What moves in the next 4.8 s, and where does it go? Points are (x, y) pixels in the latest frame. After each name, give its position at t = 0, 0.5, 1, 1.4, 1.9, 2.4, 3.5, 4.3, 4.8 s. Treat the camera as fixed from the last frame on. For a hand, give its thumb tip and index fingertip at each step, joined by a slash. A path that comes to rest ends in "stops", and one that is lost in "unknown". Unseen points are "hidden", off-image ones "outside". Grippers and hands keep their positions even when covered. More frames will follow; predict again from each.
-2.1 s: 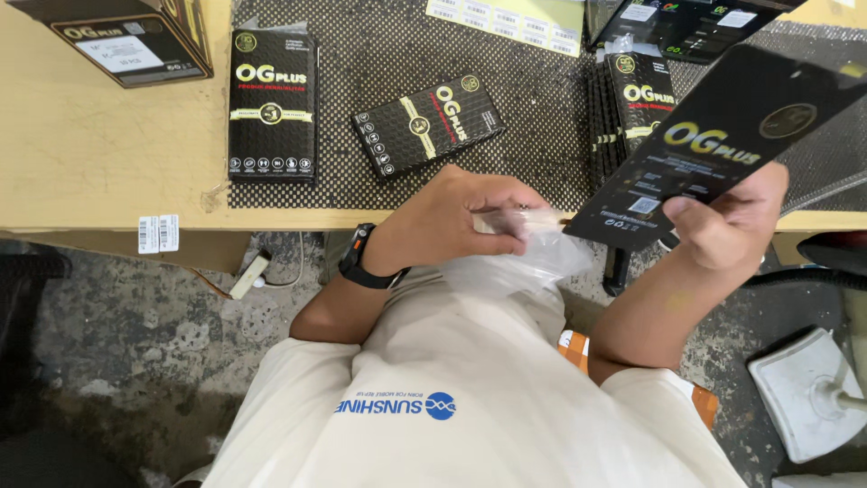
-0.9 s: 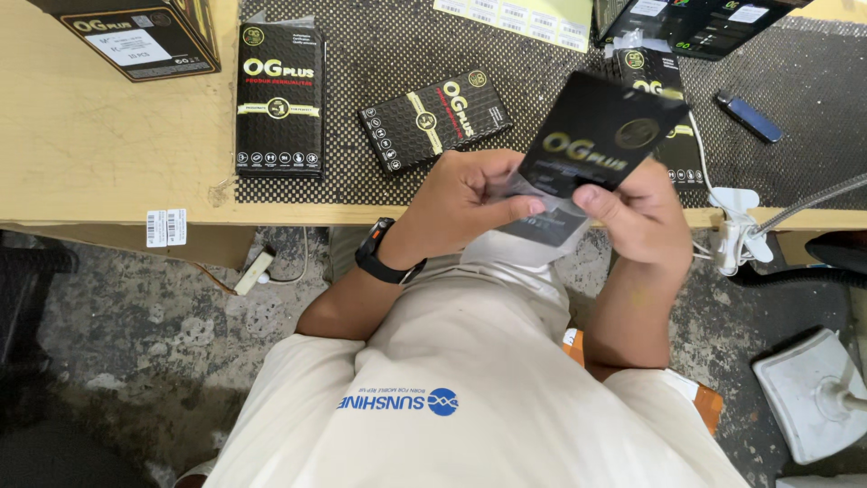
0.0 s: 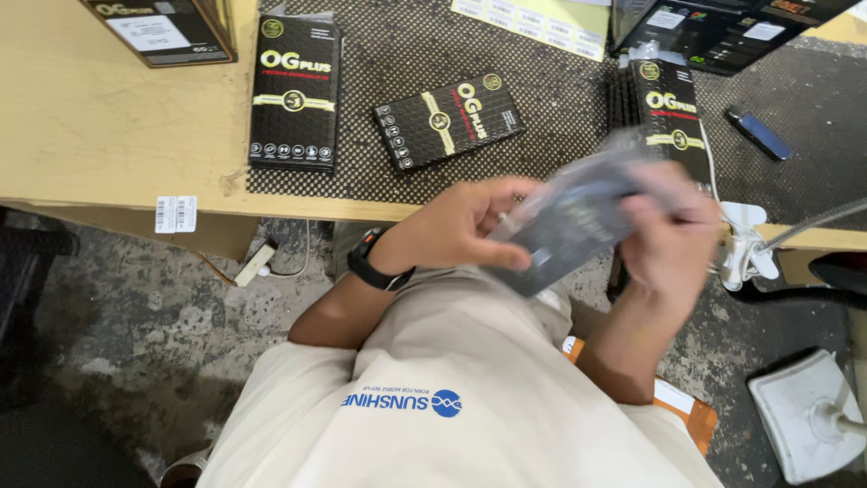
phone screen with OG Plus film: (576, 221) (535, 229) (546, 236) (586, 237) (639, 233) (642, 254) hidden hidden hidden
clear plastic sleeve: (576, 217) (543, 226) (552, 235) (590, 236) (642, 231) (649, 252) (685, 262) hidden hidden
black OG Plus box: (448, 121) (448, 121) (448, 121) (448, 121) (448, 150) (478, 185) (574, 242) (677, 132) (675, 116)
left hand: (530, 267)/(552, 205) (462, 196)/(479, 172) (494, 204)/(491, 197) (513, 196)/(532, 158) (498, 192)/(471, 149) (497, 243)/(543, 175) (599, 303)/(624, 196) (367, 154)/(319, 106) (344, 143)/(298, 86)
right hand: (632, 209)/(639, 175) (634, 235)/(627, 199) (617, 232)/(619, 239) (646, 243)/(653, 228) (704, 250)/(721, 236) (708, 257)/(722, 246) (654, 244)/(602, 235) (644, 155)/(690, 101) (631, 143)/(707, 83)

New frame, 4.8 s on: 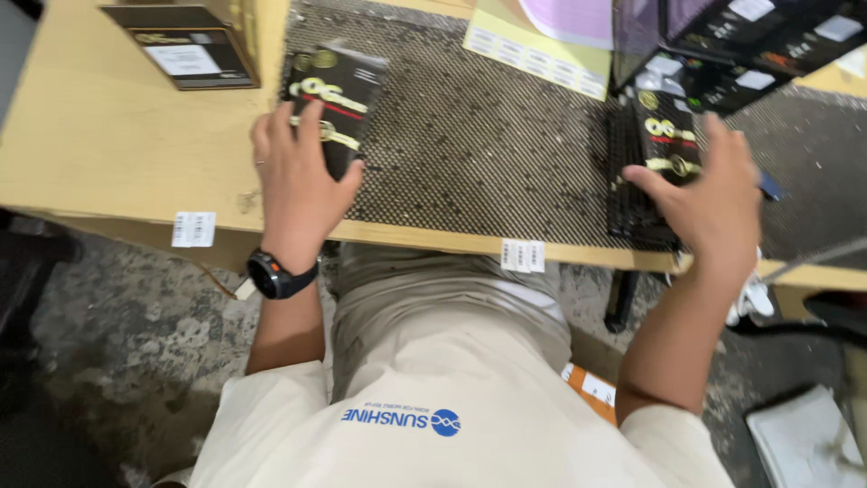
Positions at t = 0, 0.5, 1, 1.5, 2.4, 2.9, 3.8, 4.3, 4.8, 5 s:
black OG Plus box: (329, 119) (532, 254) (462, 192) (443, 139) stops
phone screen with yellow back: hidden hidden (696, 254) (584, 257) (593, 256) (621, 257) (590, 223) (489, 163) (481, 189) (496, 175)
clear plastic sleeve: hidden hidden (692, 255) (594, 255) (573, 264) (576, 242) (453, 66) stops
left hand: (361, 167)/(321, 113) (484, 279)/(532, 256) (435, 238)/(461, 187) (523, 285)/(535, 262) (520, 296)/(526, 268) (479, 254)/(488, 220) (518, 261)/(544, 234) (525, 237)/(507, 193) (520, 242)/(510, 201) (510, 224)/(504, 198)
right hand: (633, 178)/(705, 126) (616, 269)/(587, 237) (790, 300)/(757, 250) (660, 258)/(644, 217) (569, 290)/(574, 268) (691, 281)/(663, 261) (646, 198)/(646, 201) (581, 223)/(567, 200) (585, 216)/(574, 186) (587, 221)/(575, 178)

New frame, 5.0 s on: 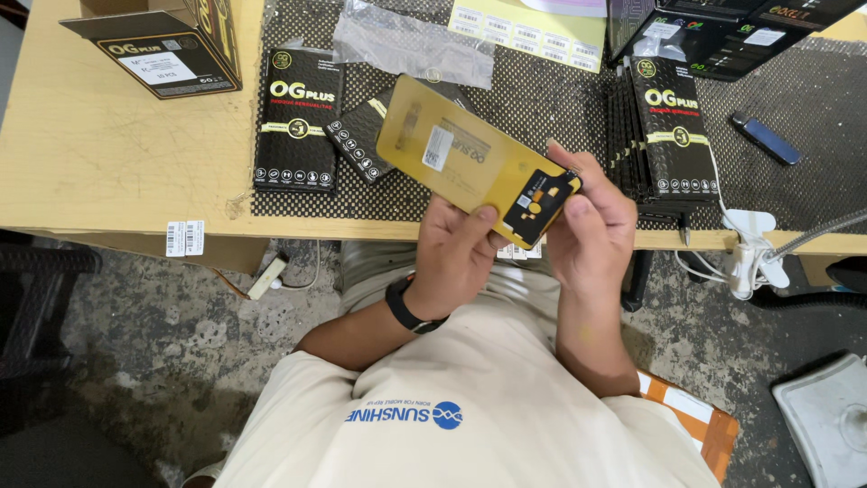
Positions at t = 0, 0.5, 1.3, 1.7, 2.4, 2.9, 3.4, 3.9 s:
phone screen with yellow back: (477, 161) (478, 160) (588, 150) (597, 156) (586, 155) (549, 139) (559, 204) (558, 213)
clear OG Plus protective film: hidden hidden (588, 150) (597, 156) (586, 158) (539, 267) (553, 287) (557, 290)
left hand: (494, 212)/(487, 185) (488, 212)/(488, 181) (529, 230)/(503, 145) (511, 233)/(517, 214) (532, 247)/(528, 202) (491, 225)/(482, 181) (468, 256)/(475, 199) (466, 268)/(474, 209)
right hand: (575, 203)/(560, 159) (550, 215)/(562, 158) (556, 205)/(559, 193) (687, 173)/(689, 154) (635, 163)/(628, 178) (628, 304)/(627, 302) (652, 289)/(646, 286) (656, 295)/(648, 289)

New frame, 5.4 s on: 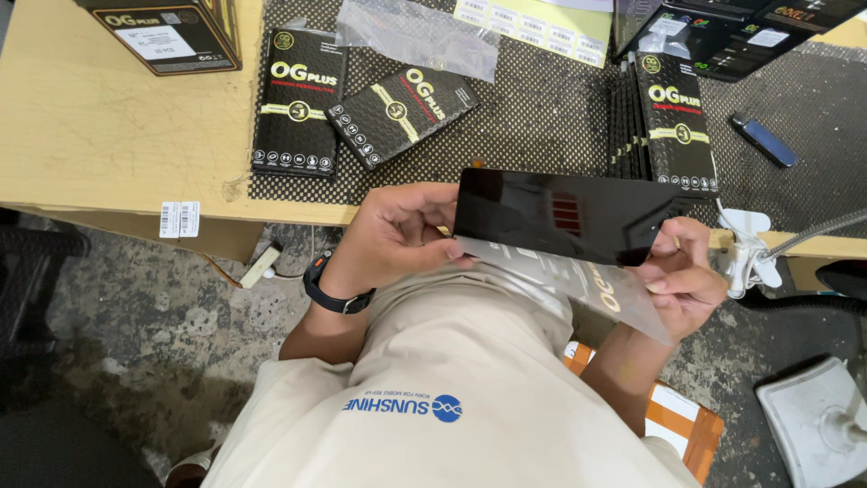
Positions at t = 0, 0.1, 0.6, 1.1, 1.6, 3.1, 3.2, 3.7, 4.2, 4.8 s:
phone screen with yellow back: (564, 216) (565, 214) (567, 216) (549, 236) (542, 241) (559, 235) (550, 215) (564, 112) (565, 122) (554, 115)
clear OG Plus protective film: (566, 282) (569, 273) (570, 230) (549, 236) (542, 241) (562, 246) (551, 218) (564, 112) (565, 122) (554, 115)
left hand: (465, 258)/(479, 207) (465, 254)/(478, 206) (474, 247)/(490, 200) (460, 259)/(497, 218) (456, 221)/(485, 228) (477, 217)/(498, 226) (466, 203)/(486, 211) (496, 207)/(507, 169) (498, 218)/(510, 180) (496, 202)/(503, 170)
right hand: (662, 299)/(655, 296) (663, 297)/(657, 293) (675, 265)/(704, 248) (639, 278)/(646, 276) (638, 290)/(636, 288) (686, 278)/(679, 280) (700, 269)/(689, 277) (511, 273)/(502, 199) (662, 164)/(649, 119) (508, 217)/(535, 178)

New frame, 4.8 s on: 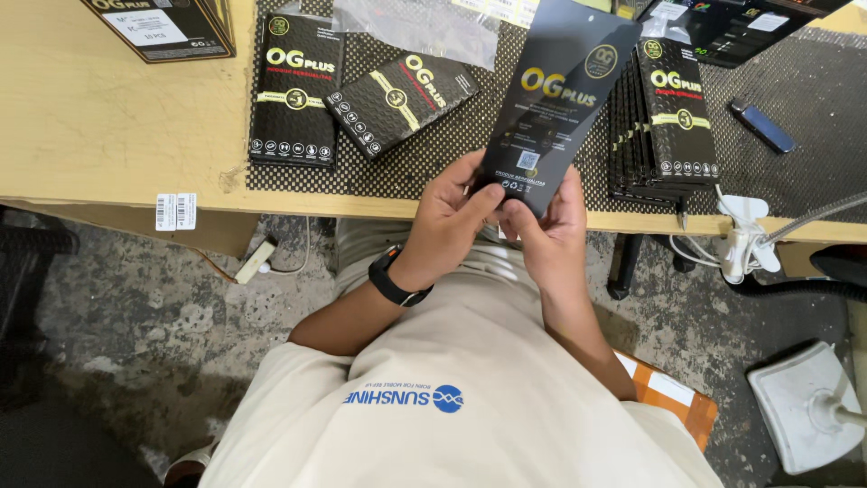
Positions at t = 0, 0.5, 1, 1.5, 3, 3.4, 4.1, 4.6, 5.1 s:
phone screen with yellow back: (558, 106) (556, 111) (558, 106) (583, 132) (494, 120) (499, 124) (519, 154) (474, 146) (488, 154)
clear OG Plus protective film: (558, 106) (556, 111) (558, 106) (583, 132) hidden hidden hidden hidden hidden
small white barcode sticker: hidden hidden hidden hidden hidden hidden (538, 226) (538, 226) (569, 241)
left hand: (501, 195)/(508, 162) (477, 174)/(511, 170) (503, 192)/(514, 161) (521, 213)/(534, 181) (478, 158)/(506, 129) (484, 155)/(513, 128) (514, 183)/(513, 128) (464, 160)/(501, 132) (465, 155)/(512, 145)
right hand: (512, 210)/(538, 171) (517, 207)/(539, 171) (539, 194)/(541, 174) (563, 192)/(568, 174) (484, 231)/(482, 194) (491, 223)/(493, 181) (543, 216)/(546, 162) (578, 273)/(549, 248) (594, 268)/(573, 254)

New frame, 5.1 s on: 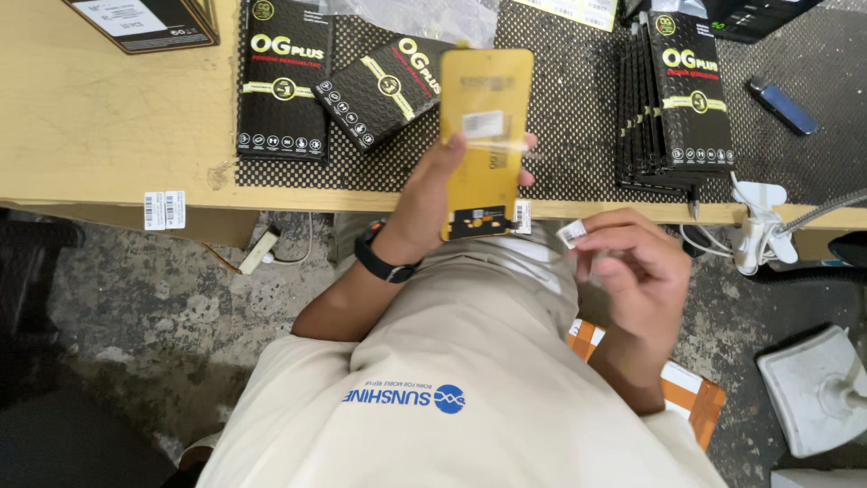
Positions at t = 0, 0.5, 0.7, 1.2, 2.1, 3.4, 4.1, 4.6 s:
phone screen with yellow back: (484, 142) (506, 150) (510, 155) (503, 175) (489, 156) (516, 164) (520, 167) (506, 158)
small white barcode sticker: (572, 233) (508, 171) (505, 170) (495, 194) (477, 172) (508, 181) (513, 182) (496, 172)
pen with black grip: hidden hidden hidden hidden (817, 244) (615, 254) (623, 258) (741, 232)
left hand: (458, 144)/(510, 131) (479, 150)/(522, 146) (469, 161)/(511, 173) (483, 173)/(538, 163) (456, 152)/(520, 137) (488, 156)/(538, 178) (500, 150)/(547, 188) (481, 151)/(535, 151)
right hand: (598, 262)/(576, 247) (495, 177)/(514, 174) (507, 170)/(564, 164) (685, 216)/(740, 195) (771, 281)/(775, 274) (522, 210)/(539, 212) (532, 207)/(546, 211) (703, 191)/(705, 211)

